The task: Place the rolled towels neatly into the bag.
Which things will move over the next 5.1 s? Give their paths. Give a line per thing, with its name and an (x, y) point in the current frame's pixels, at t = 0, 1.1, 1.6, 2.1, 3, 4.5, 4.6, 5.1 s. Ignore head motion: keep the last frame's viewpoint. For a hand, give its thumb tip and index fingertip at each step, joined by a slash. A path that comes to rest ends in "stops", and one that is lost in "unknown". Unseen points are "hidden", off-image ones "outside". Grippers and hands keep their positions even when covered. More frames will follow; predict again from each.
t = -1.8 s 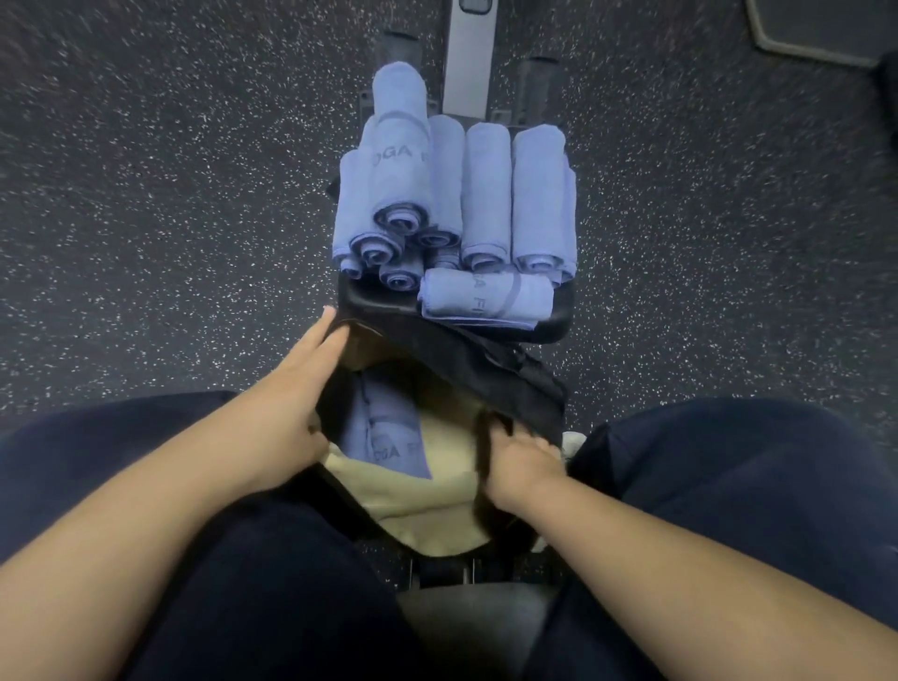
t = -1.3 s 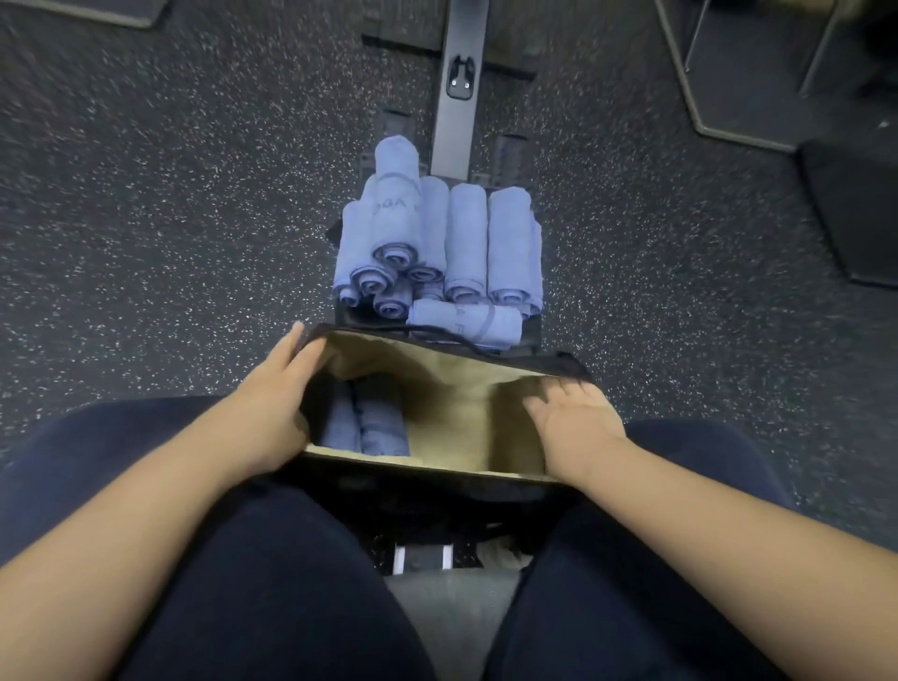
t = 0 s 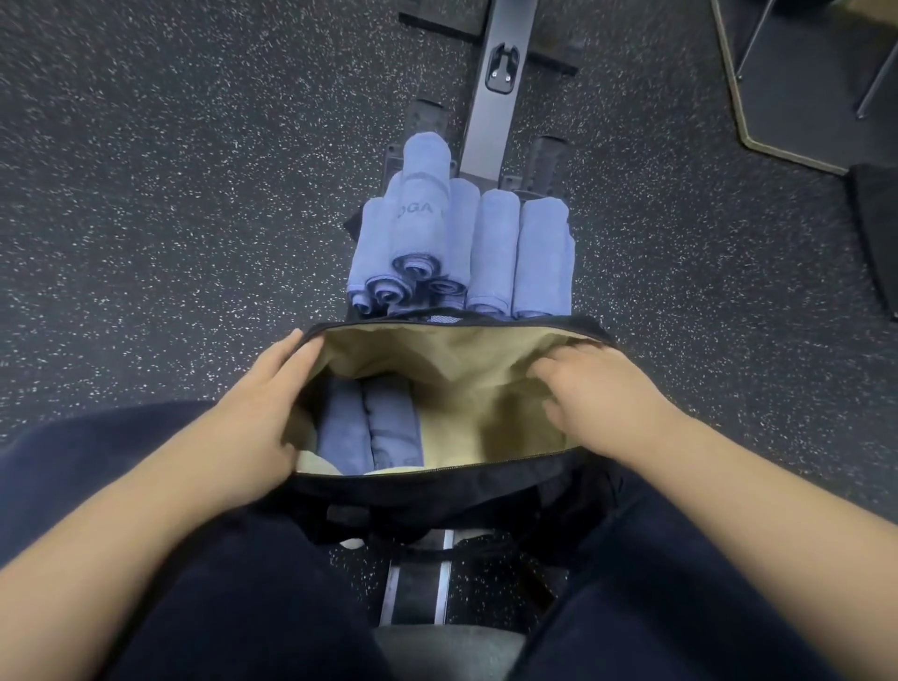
black bag with beige lining: (449, 428) (440, 410) (437, 412) (441, 412) (457, 429) stops
rolled blue towel with lettering: (422, 206) (421, 197) (425, 201) (442, 171) (425, 430) (436, 431) (434, 434) (422, 437)
left hand: (280, 436)/(322, 327) (292, 410)/(332, 309) (294, 407)/(336, 305) (295, 405)/(335, 308) (317, 421)/(335, 310) (324, 450)/(366, 345) (324, 450)/(364, 342) (315, 440)/(365, 334)
right hand: (539, 389)/(523, 366) (395, 215)/(408, 178) (406, 230)/(423, 165) (426, 209)/(443, 119) (426, 490)/(400, 403) (442, 487)/(438, 408) (414, 477)/(448, 410) (423, 458)/(444, 406)

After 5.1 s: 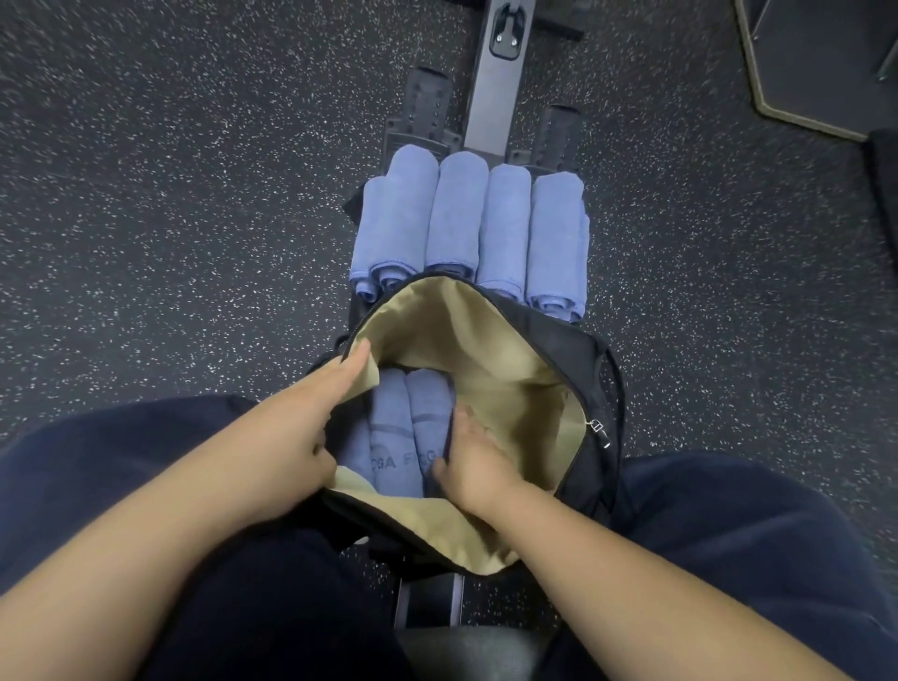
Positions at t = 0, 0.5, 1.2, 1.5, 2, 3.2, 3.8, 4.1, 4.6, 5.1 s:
black bag with beige lining: (470, 424) (460, 423) (468, 416) (469, 412) (473, 415) (478, 442) (478, 439) (482, 443) (472, 449) (467, 451)
pair of rolled blue towels: (532, 240) (532, 240) (530, 227) (529, 229) (541, 220) (451, 399) (486, 434) (499, 456) (525, 435) (507, 434)
left hand: (323, 440)/(372, 326) (333, 419)/(375, 315) (337, 407)/(381, 309) (338, 409)/(383, 309) (336, 413)/(385, 311) (340, 431)/(356, 308) (338, 429)/(367, 310) (338, 433)/(371, 312) (350, 461)/(390, 344) (363, 476)/(386, 352)
right hand: (435, 451)/(455, 397) (530, 286)/(520, 257) (484, 258)/(524, 242) (479, 259)/(525, 242) (512, 246)/(538, 245) (451, 472)/(462, 419) (475, 481)/(497, 445) (484, 495)/(509, 465) (506, 467)/(533, 433) (484, 464)/(510, 439)

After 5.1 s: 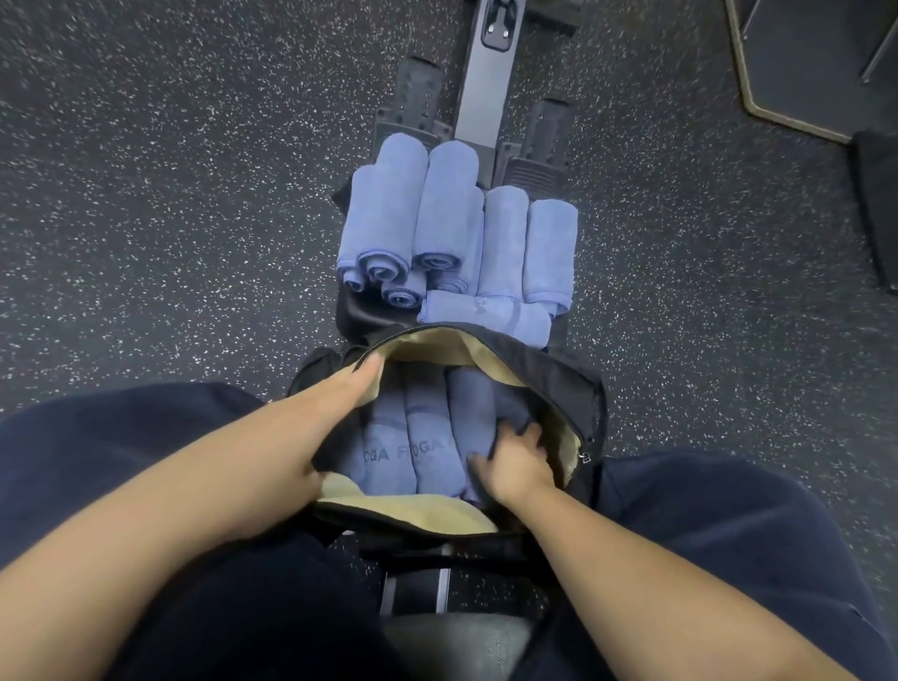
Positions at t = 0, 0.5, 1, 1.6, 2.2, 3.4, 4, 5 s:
black bag with beige lining: (452, 438) (453, 446) (457, 442) (448, 438) (454, 436) (449, 417) (451, 416) (451, 431)
rolled blue towel: (550, 256) (550, 256) (550, 256) (550, 256) (550, 256) (550, 250) (557, 252) (542, 295)
left hand: (347, 464)/(370, 339) (313, 437)/(361, 315) (286, 407)/(333, 280) (282, 407)/(330, 282) (280, 423)/(321, 295) (299, 400)/(337, 278) (300, 399)/(341, 281) (307, 405)/(341, 283)
right hand: (471, 455)/(497, 430) (499, 465)/(510, 410) (563, 486)/(567, 406) (519, 481)/(504, 379) (529, 550)/(535, 409) (533, 284)/(544, 248) (551, 288)/(550, 238) (528, 370)/(553, 276)

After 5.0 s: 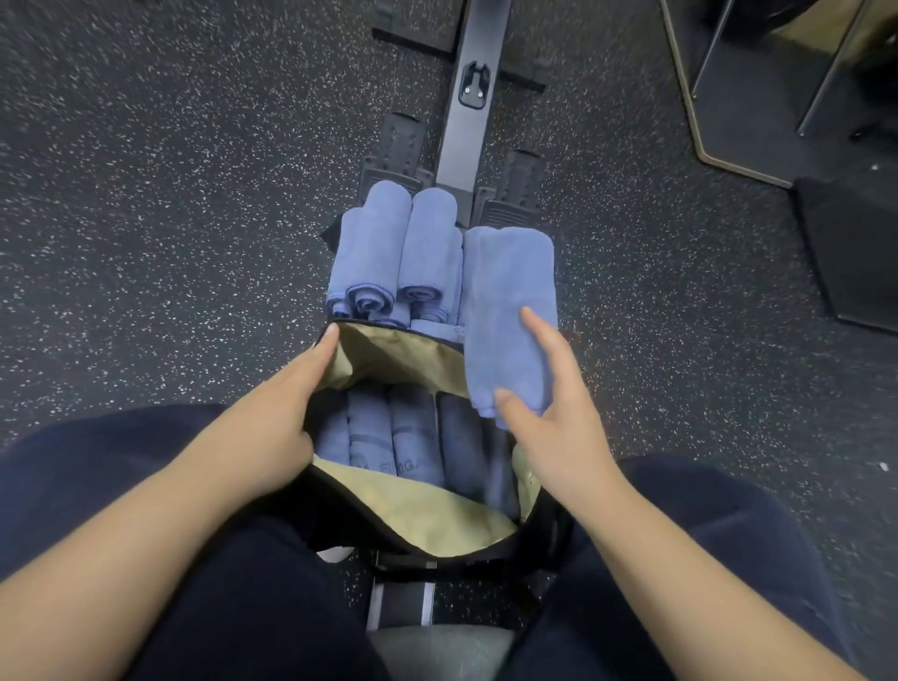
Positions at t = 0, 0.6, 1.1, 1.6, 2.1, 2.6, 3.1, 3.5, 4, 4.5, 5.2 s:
black bag with beige lining: (432, 447) (432, 457) (434, 452) (430, 453) (422, 459) (420, 457) (414, 454) (410, 445) (408, 439) (413, 442) (420, 449)
rolled blue towel: (509, 323) (410, 449) (384, 412) (347, 438) (320, 451) (328, 431) stops
pair of rolled blue towels: (403, 248) (403, 248) (403, 248) (403, 248) (403, 248) (403, 248) (403, 248) (403, 248) (405, 245) (413, 242) (435, 258)
left hand: (299, 426)/(334, 314) (295, 435)/(334, 323) (305, 452)/(341, 338) (334, 425)/(349, 339) (285, 452)/(331, 355) (276, 439)/(321, 349) (281, 430)/(323, 340) (285, 414)/(328, 328) (293, 412)/(331, 324) (293, 410)/(331, 323) (287, 416)/(321, 329)
right hand: (500, 389)/(519, 306) (447, 505)/(400, 446) (385, 456)/(362, 398) (334, 488)/(321, 438) (312, 496)/(316, 426) (352, 452)/(332, 408) (391, 280)/(378, 255) (346, 265)/(397, 237) (349, 270)/(406, 243) (383, 261)/(412, 243) (425, 335)/(446, 271)

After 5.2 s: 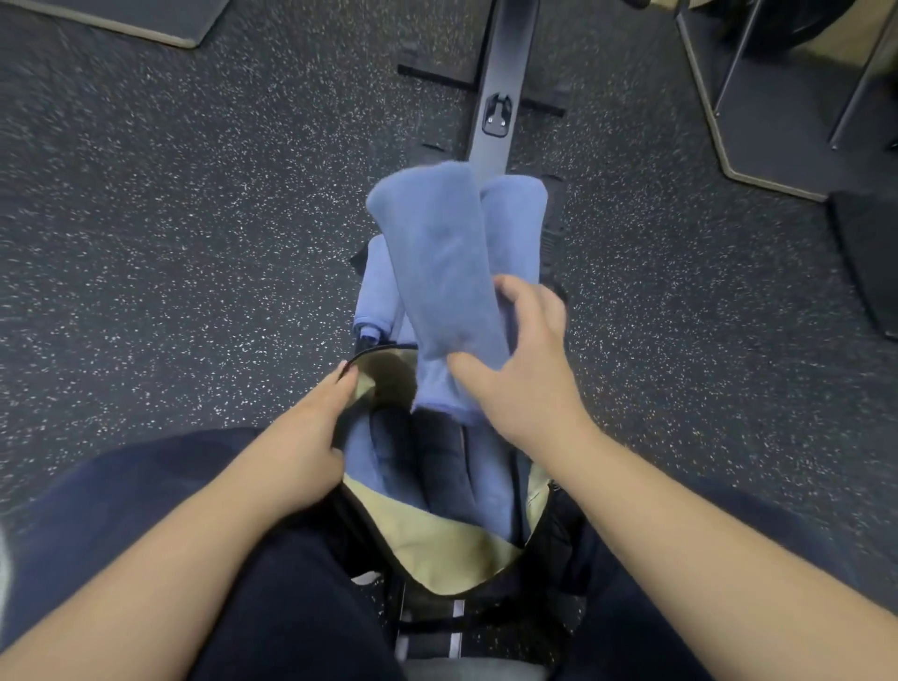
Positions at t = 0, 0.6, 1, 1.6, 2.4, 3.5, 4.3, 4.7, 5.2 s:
black bag with beige lining: (449, 475) (456, 471) (454, 474) (449, 479) (444, 471) (450, 456) (457, 476) stops
pair of rolled blue towels: (466, 288) (446, 525) (476, 445) (403, 459) (416, 453) stops
pair of rolled blue towels: (492, 299) (492, 299) (492, 299) (492, 299) (483, 294) (512, 271) (479, 468) (451, 526) (526, 457)
left hand: (320, 441)/(353, 355) (323, 442)/(352, 353) (334, 462)/(380, 371) (333, 463)/(381, 366) (333, 443)/(376, 345) (337, 435)/(380, 346) (335, 441)/(366, 349) (333, 438)/(364, 350) (323, 454)/(377, 364)
right hand: (456, 362)/(477, 301) (474, 596)/(448, 515) (458, 471)/(479, 425) (387, 508)/(417, 429) (465, 311)/(481, 285) (491, 288)/(509, 284) (469, 527)/(467, 459) (466, 605)/(457, 545) (507, 473)/(524, 455)

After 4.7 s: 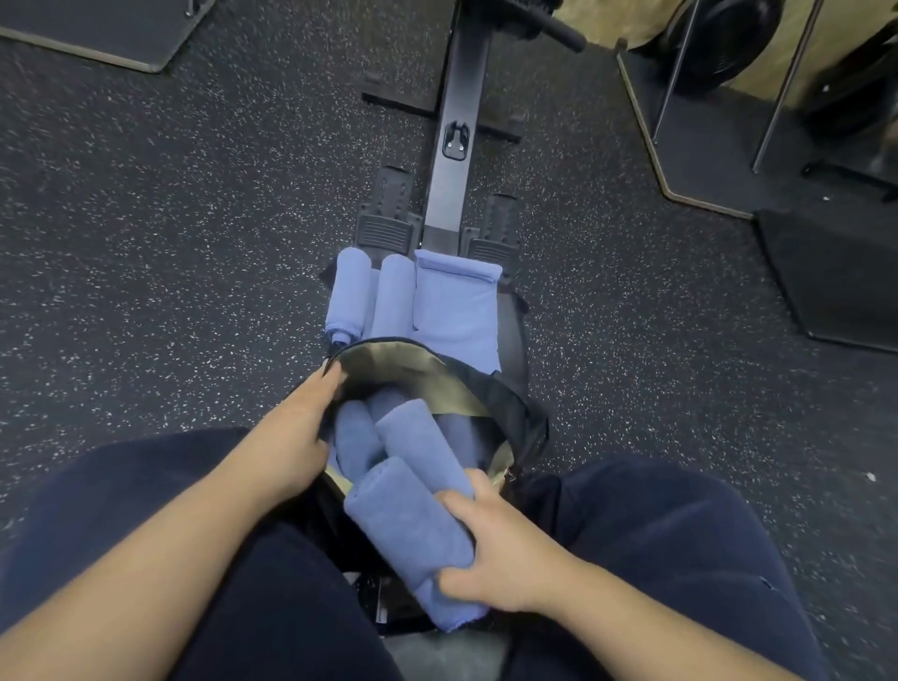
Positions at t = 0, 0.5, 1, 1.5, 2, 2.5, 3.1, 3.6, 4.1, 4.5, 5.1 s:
black bag with beige lining: (428, 461) (426, 457) (425, 451) (426, 458) (442, 467) (463, 471) (453, 445) (413, 431) (415, 421) (444, 441) (451, 461)
pair of rolled blue towels: (421, 506) (490, 446) (465, 435) (466, 460) (476, 465) (476, 465) (476, 465) (476, 465) (476, 465) (476, 465) hidden
pair of rolled blue towels: (372, 296) (372, 296) (372, 296) (372, 296) (372, 296) (372, 296) (372, 296) (370, 294) (377, 294) (394, 256) (473, 391)
left hand: (308, 433)/(337, 350) (299, 449)/(349, 363) (298, 453)/(349, 360) (288, 447)/(337, 363) (283, 445)/(332, 361) (297, 448)/(346, 351) (309, 441)/(353, 345) (305, 439)/(349, 348) (312, 438)/(351, 347) (306, 439)/(349, 353) (312, 447)/(347, 356)
right hand: (437, 575)/(428, 524) (473, 460)/(489, 446) (450, 472)/(462, 444) (480, 456)/(482, 436) (482, 514)/(521, 438) (530, 500)/(563, 446) (427, 354)/(426, 345) (312, 319)/(367, 314) (344, 321)/(380, 309) (369, 292)/(396, 274) (475, 469)/(485, 409)

